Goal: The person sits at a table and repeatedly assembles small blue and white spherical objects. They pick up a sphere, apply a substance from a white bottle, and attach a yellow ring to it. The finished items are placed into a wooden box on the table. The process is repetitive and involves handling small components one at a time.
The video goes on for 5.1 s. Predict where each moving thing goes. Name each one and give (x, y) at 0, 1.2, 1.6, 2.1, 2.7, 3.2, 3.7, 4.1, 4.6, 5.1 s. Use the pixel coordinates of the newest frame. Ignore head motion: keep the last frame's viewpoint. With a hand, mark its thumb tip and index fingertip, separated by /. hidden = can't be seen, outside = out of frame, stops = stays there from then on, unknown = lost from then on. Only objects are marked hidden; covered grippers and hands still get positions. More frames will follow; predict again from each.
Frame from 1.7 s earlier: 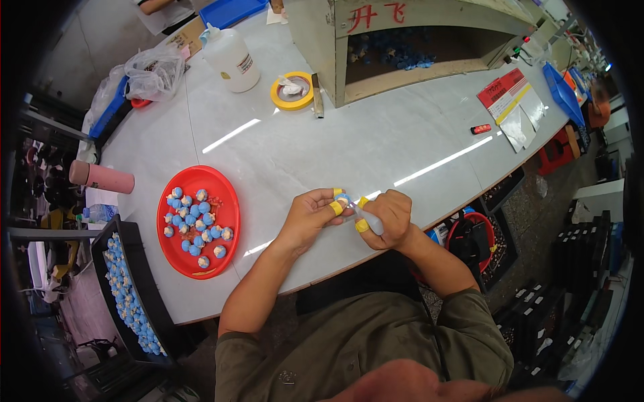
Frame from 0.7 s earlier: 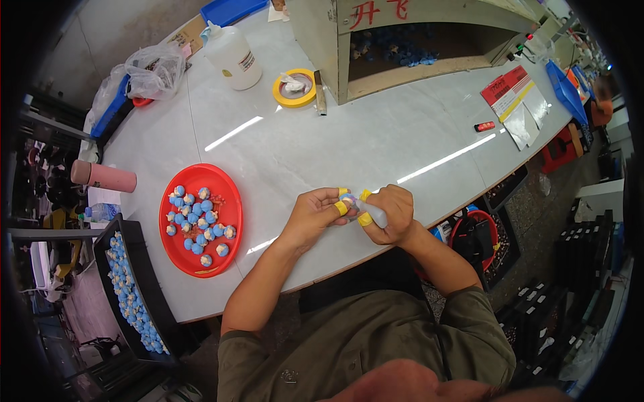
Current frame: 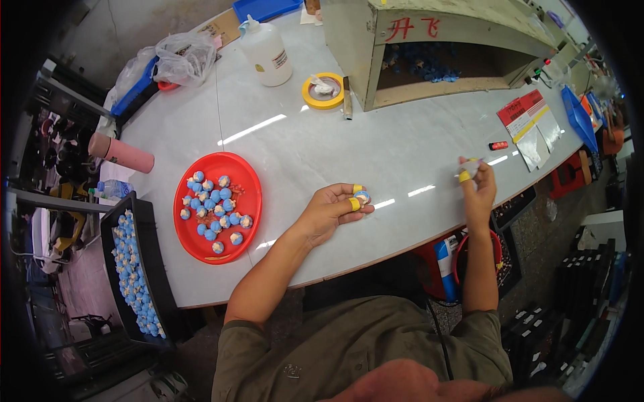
small translucent glue bottle: (469, 170) (497, 166) stops
blue and white toy head: (362, 197) (364, 190) (354, 183) (357, 182) (358, 178) (359, 174) (363, 180) stops
small blue cap piece: hidden hidden hidden hidden hidden (371, 167) (365, 177) stops
left hand: (361, 199)/(365, 190) (355, 188)/(364, 184) (347, 185)/(356, 177) (350, 186)/(360, 179) (352, 184)/(360, 176) (352, 178)/(359, 170) (358, 181)/(366, 174) stops
right hand: (463, 173)/(471, 162) (378, 194)/(375, 183) (407, 125)/(404, 111) (432, 89)/(430, 82) (430, 86)/(421, 77) (377, 175)/(376, 161) (375, 184)/(368, 168) stops

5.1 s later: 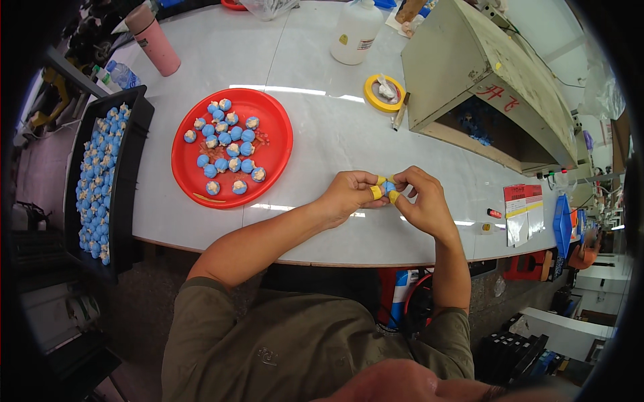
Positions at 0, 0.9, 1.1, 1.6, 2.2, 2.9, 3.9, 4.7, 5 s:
blue and white toy head: (387, 187) (375, 182) (368, 182) hidden hidden (371, 170) (369, 174) (339, 153) (256, 147)
small blue cap piece: (389, 187) (379, 181) hidden hidden hidden (373, 169) (370, 174) (340, 153) (256, 146)
left hand: (383, 189)/(388, 186) (371, 178)/(373, 183) (370, 173)/(370, 178) (370, 176)/(371, 183) (370, 175)/(371, 182) (368, 165)/(371, 163) (367, 168)/(368, 170) (339, 160)/(336, 147) (257, 158)/(255, 143)
right hand: (395, 195)/(398, 184) (373, 186)/(383, 189) (378, 173)/(378, 183) (377, 177)/(379, 187) (377, 175)/(379, 186) (384, 174)/(379, 169) (381, 177)/(373, 177) (396, 172)/(392, 165) (450, 137)/(454, 131)

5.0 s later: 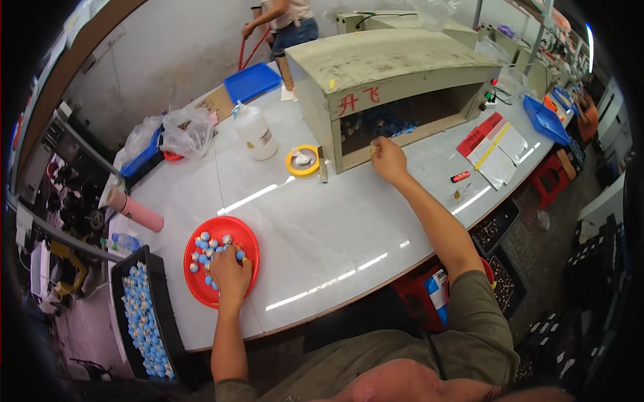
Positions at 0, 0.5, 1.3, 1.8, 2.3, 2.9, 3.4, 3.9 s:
blue and white toy head: (240, 255) (227, 228) stops
small blue cap piece: (240, 254) (227, 227) stops
left hand: (243, 262)/(237, 253) (272, 259)/(264, 249) (317, 260)/(312, 247) (319, 268)/(310, 250) (321, 268)/(311, 248) (317, 259)/(310, 242) (319, 254)/(312, 237) (321, 255)/(313, 240)
right hand: (376, 152)/(378, 145) (347, 144)/(346, 127) unknown

